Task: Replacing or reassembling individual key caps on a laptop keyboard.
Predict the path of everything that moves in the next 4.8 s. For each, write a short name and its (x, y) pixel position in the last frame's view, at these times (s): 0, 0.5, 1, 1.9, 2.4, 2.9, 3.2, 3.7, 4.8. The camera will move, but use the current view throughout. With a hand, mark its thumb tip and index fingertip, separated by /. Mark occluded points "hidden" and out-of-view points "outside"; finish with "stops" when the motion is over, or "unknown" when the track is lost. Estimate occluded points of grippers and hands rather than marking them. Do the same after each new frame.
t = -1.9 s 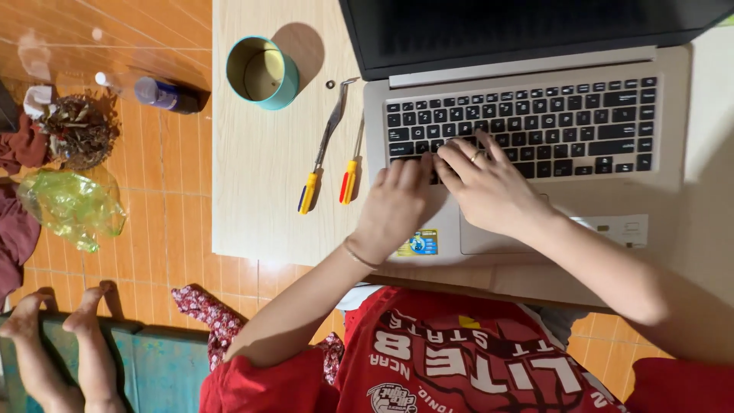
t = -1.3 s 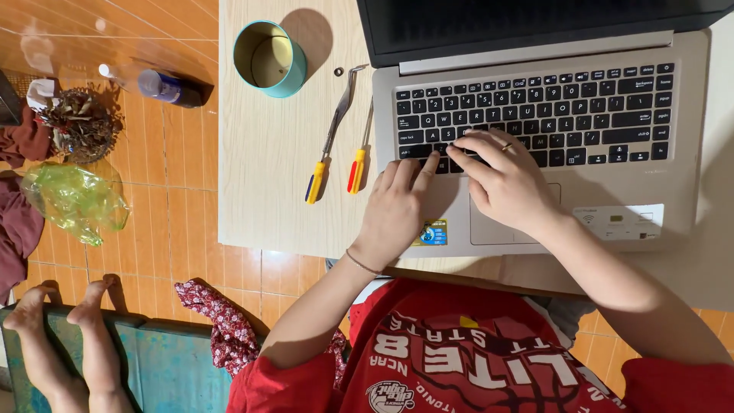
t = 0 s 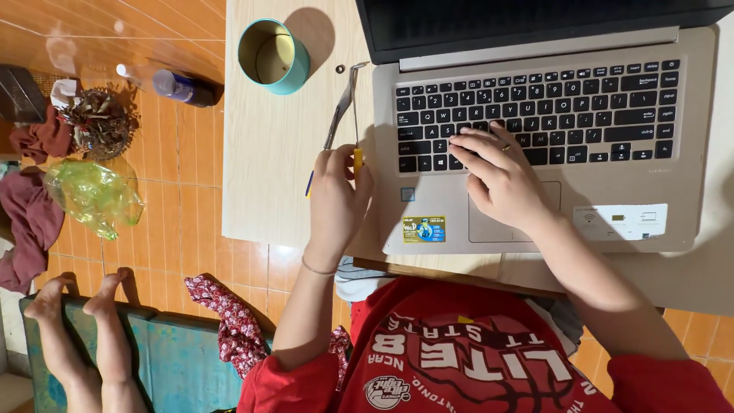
yellow and red screwdriver: (357, 147) (421, 143) (458, 151) (392, 139) (403, 134) (404, 127) (367, 109) (360, 105) (360, 105)
yellow and dark blue screwdriver: (310, 184) (310, 184) (310, 184) (310, 184) (310, 184) (310, 184) (310, 184) (318, 137) (411, 165)
left hand: (364, 168)/(354, 148) (430, 156)/(426, 139) (445, 168)/(447, 143) (381, 156)/(385, 150) (380, 155)/(387, 148) (374, 159)/(390, 144) (357, 158)/(360, 130) (317, 169)/(306, 131) (403, 214)/(412, 169)
right hand: (470, 170)/(450, 151) (466, 175)/(454, 154) (473, 172)/(457, 154) (442, 145)/(443, 138) (443, 139)/(438, 139) (459, 174)/(444, 145) (458, 178)/(442, 149) (416, 202)/(439, 148) (418, 193)/(445, 148)

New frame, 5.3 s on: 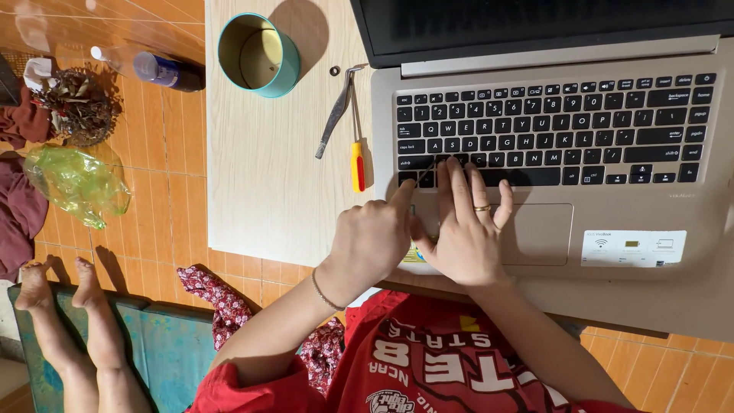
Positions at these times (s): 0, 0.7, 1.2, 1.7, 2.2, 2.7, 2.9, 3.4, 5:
yellow and dark blue screwdriver: (414, 193) (424, 184) (402, 174) (397, 164) (415, 162) (426, 179) (430, 186) (376, 185) hidden
left hand: (404, 217)/(407, 180) (407, 218)/(416, 180) (386, 201)/(394, 172) (376, 169)/(381, 167) (381, 146)/(377, 158) (441, 190)/(439, 173) (422, 206)/(415, 203) (367, 210)/(369, 180) (306, 19)/outside
right hand: (411, 221)/(444, 169) (411, 226)/(447, 172) (421, 211)/(447, 170) (441, 155)/(444, 151) (436, 161)/(448, 155) (439, 132)/(441, 145) (436, 159)/(447, 150) (439, 154)/(441, 143) outside

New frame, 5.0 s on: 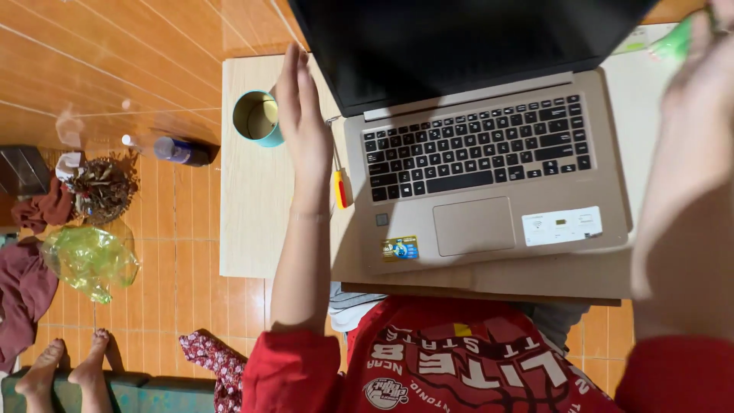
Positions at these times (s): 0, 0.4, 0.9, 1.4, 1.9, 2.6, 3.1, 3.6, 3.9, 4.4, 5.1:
gold ASUS laptop: (473, 124) (476, 89) (488, 82) (511, 130) (486, 159) (472, 149) (461, 166) stops
silver screenless laptop base with keyboard: hidden outside outside outside outside outside outside outside outside outside (484, 163)
left hand: (301, 75)/(292, 44) (320, 13)/outside outside (320, 143)/(322, 135) (395, 236)/(395, 200) (385, 228)/(383, 194) outside outside outside outside (341, 88)/(350, 88)
right hand: outside outside outside outside/(723, 139) (536, 242)/(577, 204) (539, 225)/(559, 166) outside outside outside outside (615, 180)/(611, 190)

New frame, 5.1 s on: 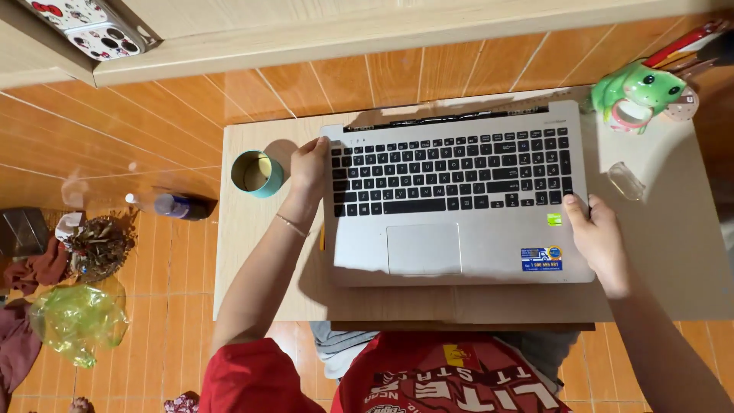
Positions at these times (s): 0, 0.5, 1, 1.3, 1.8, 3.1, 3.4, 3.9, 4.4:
yellow and dark blue screwdriver: (288, 243) (288, 243) (288, 243) (288, 243) (294, 234) (406, 270) (413, 260) (420, 274) (404, 258)
silver screenless laptop base with keyboard: (455, 193) (454, 200) (457, 208) (461, 213) (466, 209) stops
left hand: (323, 137)/(331, 136) (336, 188)/(338, 181) (337, 208)/(329, 191) (338, 212)/(328, 196) (297, 248)/(287, 231) (401, 290)/(401, 256) (404, 271)/(407, 255) (415, 293)/(414, 260) (397, 280)/(396, 249)
right hand: (569, 199)/(569, 209) (559, 198)/(575, 215) (555, 209)/(574, 218) (563, 221)/(579, 230) (434, 312)/(428, 262) (438, 237)/(435, 215) stops

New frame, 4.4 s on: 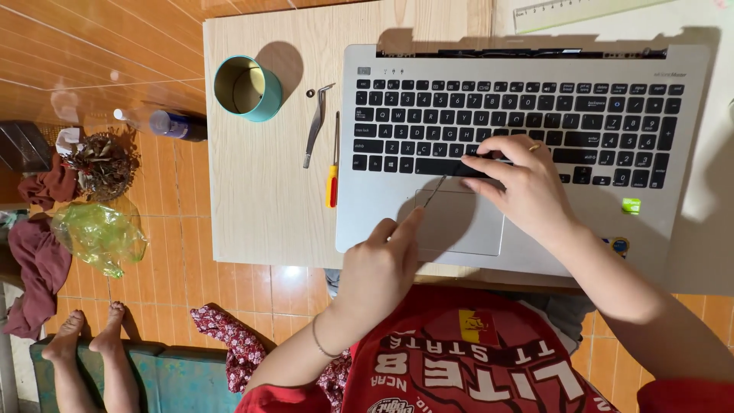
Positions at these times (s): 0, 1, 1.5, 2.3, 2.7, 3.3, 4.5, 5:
yellow and dark blue screwdriver: (422, 208) (427, 216) (425, 213) (424, 216) (425, 213) (398, 217) (404, 218) (464, 217)
left hand: (413, 244)/(415, 207) (415, 245)/(427, 201) (413, 247)/(425, 198) (431, 248)/(425, 200) (414, 243)/(426, 196) (390, 249)/(398, 204) (392, 248)/(403, 208) (453, 255)/(466, 206)
right hand: (468, 186)/(466, 162) (466, 179)/(466, 158) (465, 178)/(466, 162) (461, 186)/(467, 162) (470, 177)/(464, 162) (459, 181)/(454, 164) (446, 189)/(433, 160) (509, 175)/(491, 164)

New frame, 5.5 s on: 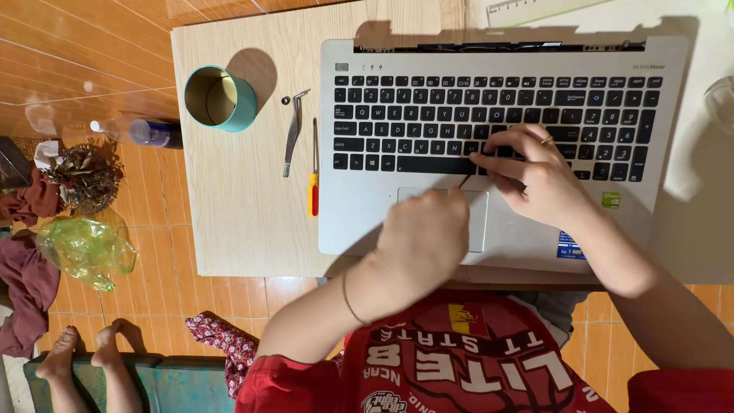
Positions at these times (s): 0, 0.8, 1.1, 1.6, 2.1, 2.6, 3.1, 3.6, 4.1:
yellow and dark blue screwdriver: (456, 190) (332, 192) (342, 195) (421, 186) (420, 188) (419, 193) (417, 198) (406, 201) (397, 191)
left hand: (442, 219)/(445, 205) (338, 200)/(332, 177) (345, 209)/(338, 184) (400, 221)/(408, 183) (412, 213)/(427, 174) (440, 174)/(445, 170) (410, 217)/(422, 177) (399, 233)/(410, 183) (391, 225)/(393, 189)
right hand: (494, 179)/(473, 161) (431, 230)/(420, 172) (438, 232)/(423, 176) (456, 157)/(452, 141) (458, 158)/(444, 141) (464, 162)/(460, 154) (449, 153)/(441, 134) (443, 150)/(442, 139) (447, 141)/(447, 133)

